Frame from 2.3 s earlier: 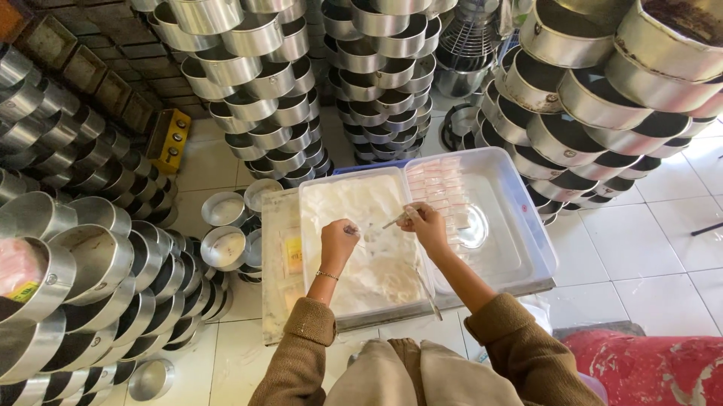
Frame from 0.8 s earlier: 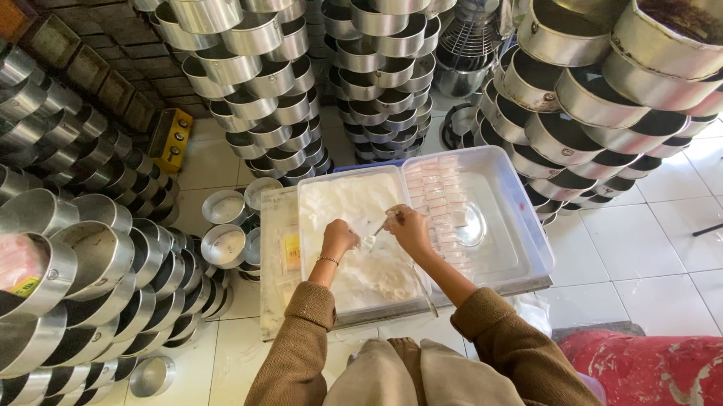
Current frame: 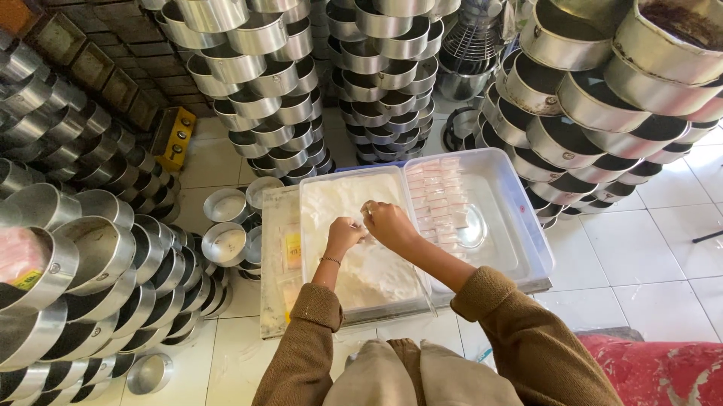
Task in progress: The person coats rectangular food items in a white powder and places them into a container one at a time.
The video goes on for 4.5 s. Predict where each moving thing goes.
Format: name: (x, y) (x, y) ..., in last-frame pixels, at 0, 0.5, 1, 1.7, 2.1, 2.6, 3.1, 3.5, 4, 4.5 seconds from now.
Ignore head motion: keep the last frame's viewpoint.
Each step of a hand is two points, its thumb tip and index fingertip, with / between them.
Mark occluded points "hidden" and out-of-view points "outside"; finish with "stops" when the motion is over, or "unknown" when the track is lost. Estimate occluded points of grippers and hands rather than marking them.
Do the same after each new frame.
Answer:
small metal spoon: (366, 222) (362, 221) (382, 214) (401, 267) stops
left hand: (363, 232)/(364, 232) (360, 232)/(359, 228) (351, 234)/(348, 232) (359, 235)/(356, 236) (363, 237)/(361, 239) (359, 235)/(359, 236) (366, 236)/(368, 230) (363, 230)/(364, 227) stops
right hand: (368, 216)/(369, 212) (369, 220)/(367, 213) (388, 203)/(387, 198) (416, 284)/(417, 282) (384, 242)/(383, 235) (380, 235)/(381, 231) (382, 231)/(379, 225) (373, 229)/(374, 226) stops

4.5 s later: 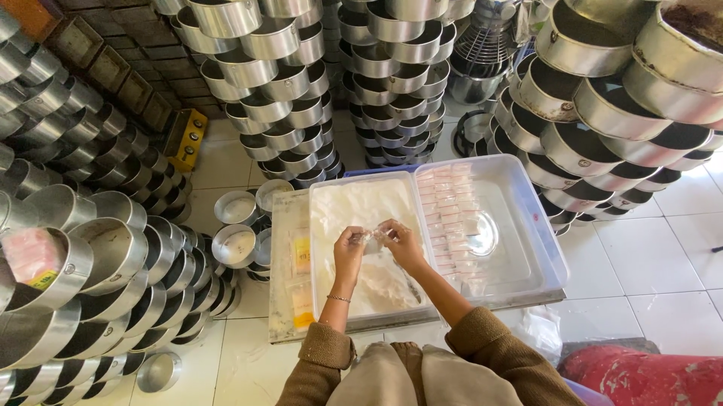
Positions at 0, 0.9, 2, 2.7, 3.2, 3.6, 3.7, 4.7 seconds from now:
small clear plastic bag: (372, 241) (375, 247) (475, 222) hidden hidden hidden hidden hidden
small clear plastic bag: hidden hidden hidden hidden hidden (290, 260) (290, 258) (273, 258)
left hand: (368, 238)/(364, 231) (371, 244)/(371, 237) (332, 263)/(334, 256) (280, 271)/(279, 259) (285, 268)/(284, 262) (290, 264)/(292, 254) (292, 262)/(291, 253) (277, 256)/(273, 251)
right hand: (378, 236)/(379, 231) (379, 247)/(379, 240) (479, 226)/(476, 222) (405, 259)/(399, 256) (394, 276)/(392, 276) (394, 283)/(392, 284) stops

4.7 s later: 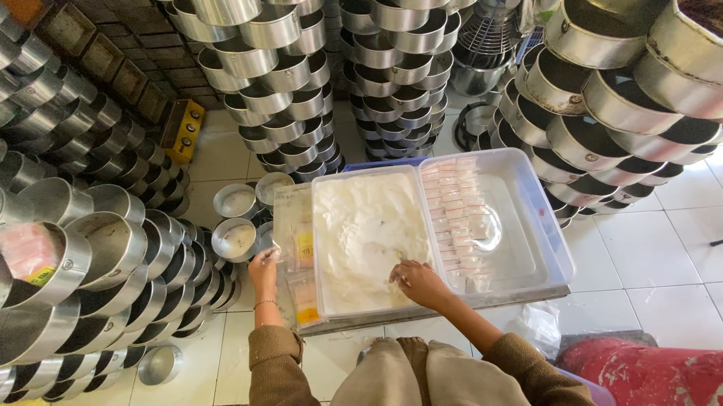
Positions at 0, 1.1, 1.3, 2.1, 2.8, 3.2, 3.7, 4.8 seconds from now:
small clear plastic bag: (275, 255) (368, 260) (369, 260) (377, 263) (375, 262) (374, 262) (378, 265) (384, 265)
left hand: (279, 252)/(275, 247) (370, 260)/(366, 254) (375, 262)/(369, 253) (380, 267)/(379, 260) (376, 264)/(376, 257) (376, 264)/(375, 258) (377, 266)/(379, 262) (384, 269)/(385, 262)
right hand: (400, 280)/(397, 282) (376, 259)/(377, 256) (380, 258)/(379, 256) (382, 262)/(384, 256) (382, 261)/(382, 256) (381, 261)/(381, 258) (383, 265)/(385, 257) (384, 267)/(386, 259)

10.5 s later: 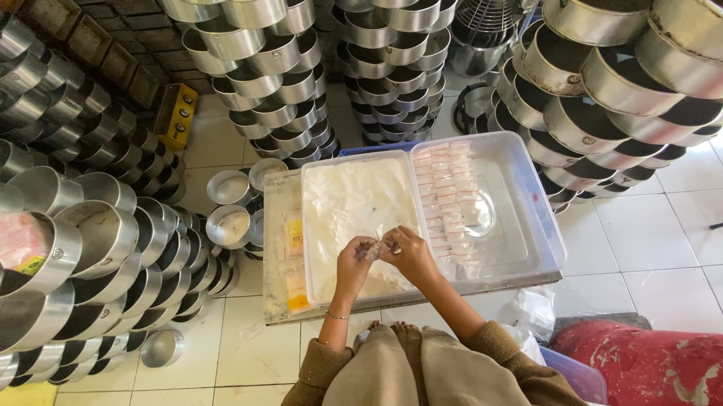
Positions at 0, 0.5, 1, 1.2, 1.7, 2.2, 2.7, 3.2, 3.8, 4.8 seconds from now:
small metal spoon: hidden hidden hidden hidden hidden (409, 272) (409, 272) (409, 272) (398, 253) (386, 243)
small clear plastic bag: (376, 249) (374, 251) (372, 250) (373, 249) (370, 250) (370, 250) (376, 246) (378, 243) (355, 244) (334, 254)
left hand: (378, 248)/(375, 242) (373, 251)/(374, 251) (370, 248)/(371, 243) (371, 247)/(375, 247) (370, 251)/(370, 246) (377, 252)/(372, 252) (379, 253)/(377, 234) (381, 248)/(377, 243) (359, 244)/(356, 245) (335, 254)/(337, 250)
right hand: (381, 249)/(385, 244) (375, 249)/(379, 249) (378, 249)/(379, 247) (378, 248)/(381, 245) (379, 249)/(381, 247) (390, 246)/(392, 242) (385, 252)/(390, 243) (387, 245)/(390, 237) (411, 271)/(414, 270) (395, 237)/(395, 242)

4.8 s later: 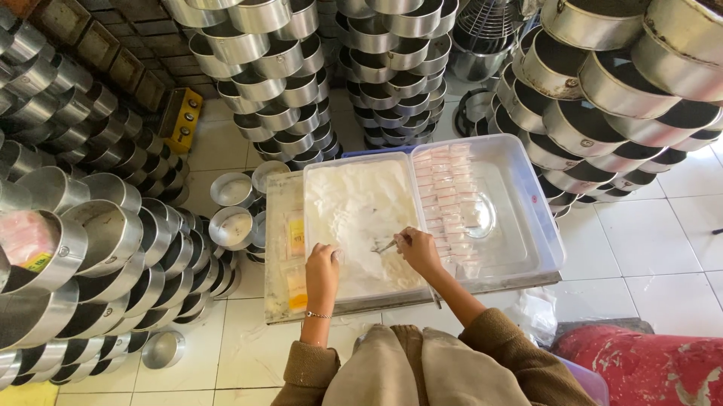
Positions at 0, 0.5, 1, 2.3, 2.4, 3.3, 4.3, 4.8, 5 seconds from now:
small metal spoon: (389, 245) (391, 240) (390, 238) (381, 221) (381, 221) (374, 221) (407, 241) (400, 244) (398, 242)
small clear plastic bag: (337, 255) (326, 251) (325, 243) (351, 232) (351, 232) (368, 233) (336, 221) stops
left hand: (338, 255)/(339, 251) (327, 261)/(333, 247) (332, 246)/(331, 243) (351, 236)/(353, 233) (351, 235)/(354, 233) (368, 232)/(365, 226) (342, 223)/(340, 219) (338, 227)/(336, 223) (338, 228)/(336, 224)
right hand: (397, 238)/(398, 243) (402, 230)/(403, 238) (410, 221)/(412, 229) (396, 201)/(401, 210) (394, 201)/(400, 211) (374, 213)/(380, 210) (407, 228)/(415, 230) (404, 229)/(410, 236) (409, 224)/(413, 231)

